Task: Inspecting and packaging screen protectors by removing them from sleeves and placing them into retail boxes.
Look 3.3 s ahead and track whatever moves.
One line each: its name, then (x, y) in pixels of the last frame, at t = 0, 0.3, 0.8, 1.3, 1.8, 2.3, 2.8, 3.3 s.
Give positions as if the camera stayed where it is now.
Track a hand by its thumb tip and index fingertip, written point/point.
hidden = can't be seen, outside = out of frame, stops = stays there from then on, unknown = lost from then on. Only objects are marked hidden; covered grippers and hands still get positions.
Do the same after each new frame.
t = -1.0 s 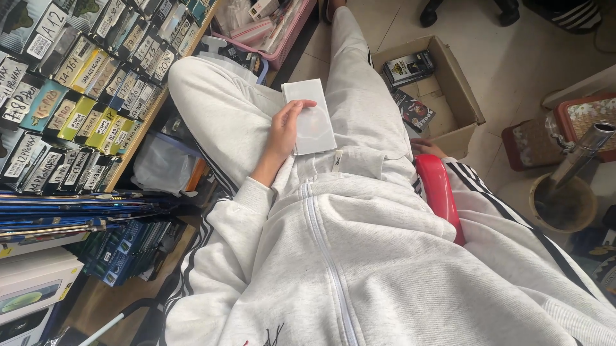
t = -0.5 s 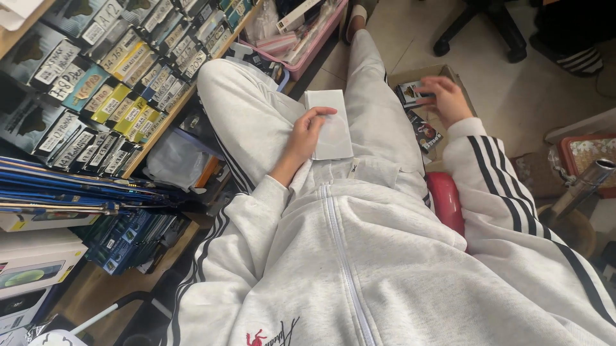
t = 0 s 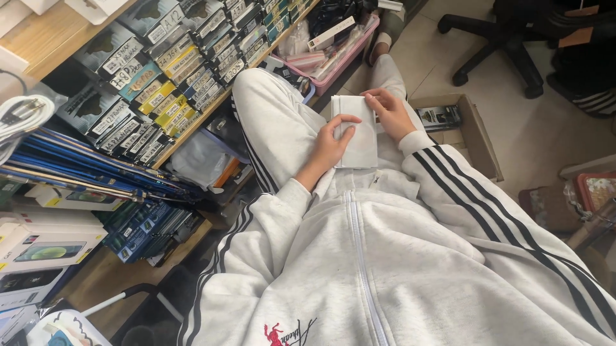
stack of white sleeves: (354, 132) (346, 135) (351, 146) stops
screen protector with dark printed backing: hidden hidden hidden hidden (384, 88) (395, 84) (410, 77) (373, 98)
left hand: (353, 128)/(360, 120) (347, 118)/(349, 105) (363, 121)/(357, 126) (364, 125)/(358, 132) (361, 131)/(363, 130) (359, 130)/(360, 134) (352, 124)/(355, 123) (354, 125)/(340, 140)
right hand: (367, 96)/(364, 93) (371, 95)/(370, 92) (379, 88)/(374, 85) (372, 94)/(372, 94) (392, 80)/(394, 83) (404, 76)/(403, 75) (432, 67)/(425, 68) (385, 84)/(385, 84)

